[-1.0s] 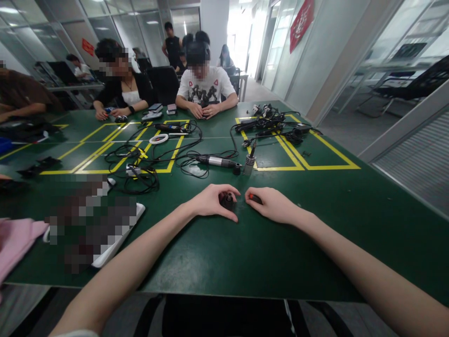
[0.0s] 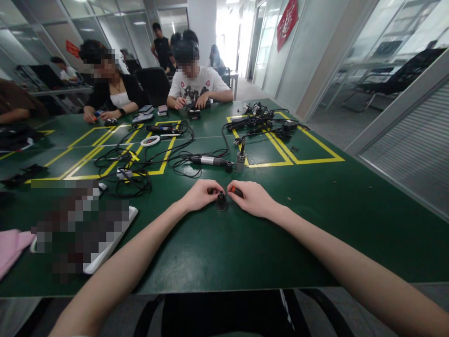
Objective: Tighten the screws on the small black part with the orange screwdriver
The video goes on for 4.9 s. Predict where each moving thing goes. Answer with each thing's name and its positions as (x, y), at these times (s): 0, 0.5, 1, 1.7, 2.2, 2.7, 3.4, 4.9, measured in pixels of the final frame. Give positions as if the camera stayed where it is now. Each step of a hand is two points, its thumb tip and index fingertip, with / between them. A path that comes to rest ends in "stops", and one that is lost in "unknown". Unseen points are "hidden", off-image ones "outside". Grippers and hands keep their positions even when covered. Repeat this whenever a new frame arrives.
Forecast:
orange and black screwdriver: (236, 191) (241, 197) (240, 197) (262, 172) (249, 164) (236, 169) (231, 167) (232, 171)
left hand: (220, 196)/(223, 197) (184, 175)/(183, 180) (169, 175)/(163, 179) (215, 204)/(216, 198) (228, 207)/(227, 198) stops
right hand: (230, 195)/(227, 194) (233, 199)/(232, 200) (232, 201)/(231, 202) (253, 171)/(248, 174) (257, 144)/(244, 145) (231, 156)/(227, 154) (223, 155)/(214, 150) (219, 160)/(213, 160)

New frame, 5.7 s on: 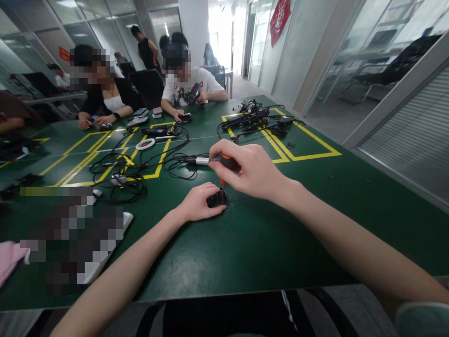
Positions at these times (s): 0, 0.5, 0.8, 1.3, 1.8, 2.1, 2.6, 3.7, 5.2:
right hand: (211, 164)/(213, 164) (218, 165)/(214, 161) (215, 160)/(220, 163) (216, 166)/(211, 156) (208, 167)/(201, 148) (206, 162)/(208, 162) (217, 148)/(211, 158) (232, 135)/(223, 163) (211, 162)/(220, 170)

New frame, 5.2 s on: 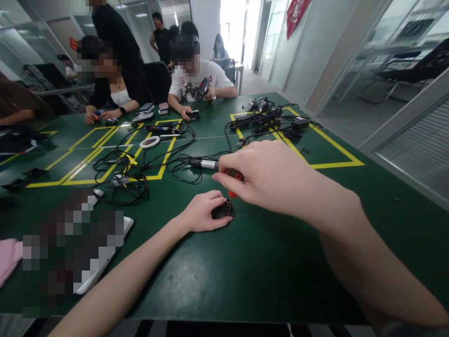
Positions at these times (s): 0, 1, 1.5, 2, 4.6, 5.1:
orange and black screwdriver: (234, 183) (228, 193) (230, 188) (233, 189) (227, 185) (231, 186)
small black conical part: (225, 209) (219, 215) (222, 213) (223, 213) (221, 213) (226, 209)
right hand: (218, 172)/(228, 180) (206, 193)/(220, 190) (209, 187)/(227, 186) (214, 186)/(227, 185) (210, 186)/(222, 187) (216, 178)/(227, 182)

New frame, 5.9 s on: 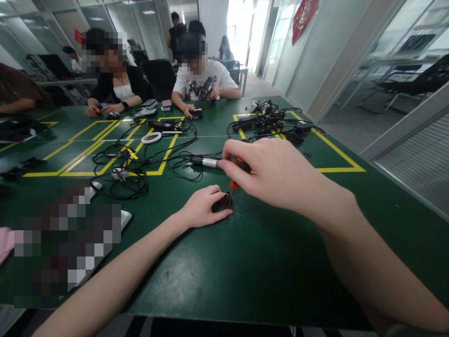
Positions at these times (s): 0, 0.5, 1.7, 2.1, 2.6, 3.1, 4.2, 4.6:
left hand: (231, 212)/(226, 204) (232, 212)/(232, 185) (230, 211)/(234, 191) (229, 210)/(234, 191) (230, 210)/(228, 200) (229, 210)/(228, 202) (229, 211)/(228, 203) (228, 212)/(225, 206)

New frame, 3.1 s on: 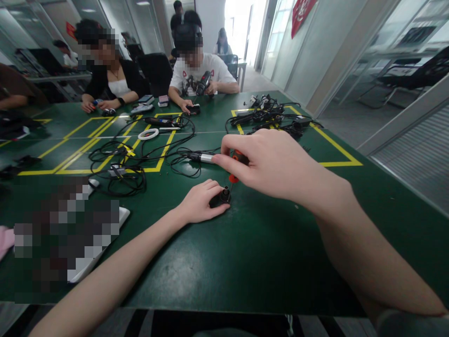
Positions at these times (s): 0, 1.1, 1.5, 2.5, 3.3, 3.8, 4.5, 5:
orange and black screwdriver: (236, 171) (231, 170) (233, 171) (223, 172) (222, 170) (223, 166) (222, 165) (217, 165)
left hand: (228, 206)/(226, 197) (228, 206)/(226, 198) (227, 207)/(224, 201) (224, 208)/(219, 205) (224, 205)/(224, 195) (219, 185)/(219, 157) (233, 154)/(230, 143) (226, 150)/(234, 141)
right hand: (216, 157)/(229, 164) (223, 157)/(222, 157) (215, 156)/(227, 168) (230, 172)/(214, 163) (217, 164)/(203, 164) (222, 168)/(212, 147) (281, 166)/(276, 159) unknown

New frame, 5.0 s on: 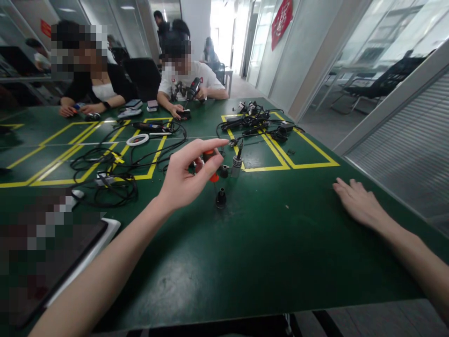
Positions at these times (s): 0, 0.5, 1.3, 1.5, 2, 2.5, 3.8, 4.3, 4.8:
orange and black screwdriver: (213, 171) (211, 171) (212, 173) (213, 172) (212, 170) (215, 173) (230, 172) (232, 172) (234, 176)
left hand: (221, 157)/(228, 147) (212, 159)/(227, 143) (212, 160)/(225, 146) (213, 160)/(227, 145) (209, 161)/(227, 140) (225, 163)/(226, 151) (224, 208)/(224, 200) (228, 213)/(217, 204) (230, 215)/(219, 206)

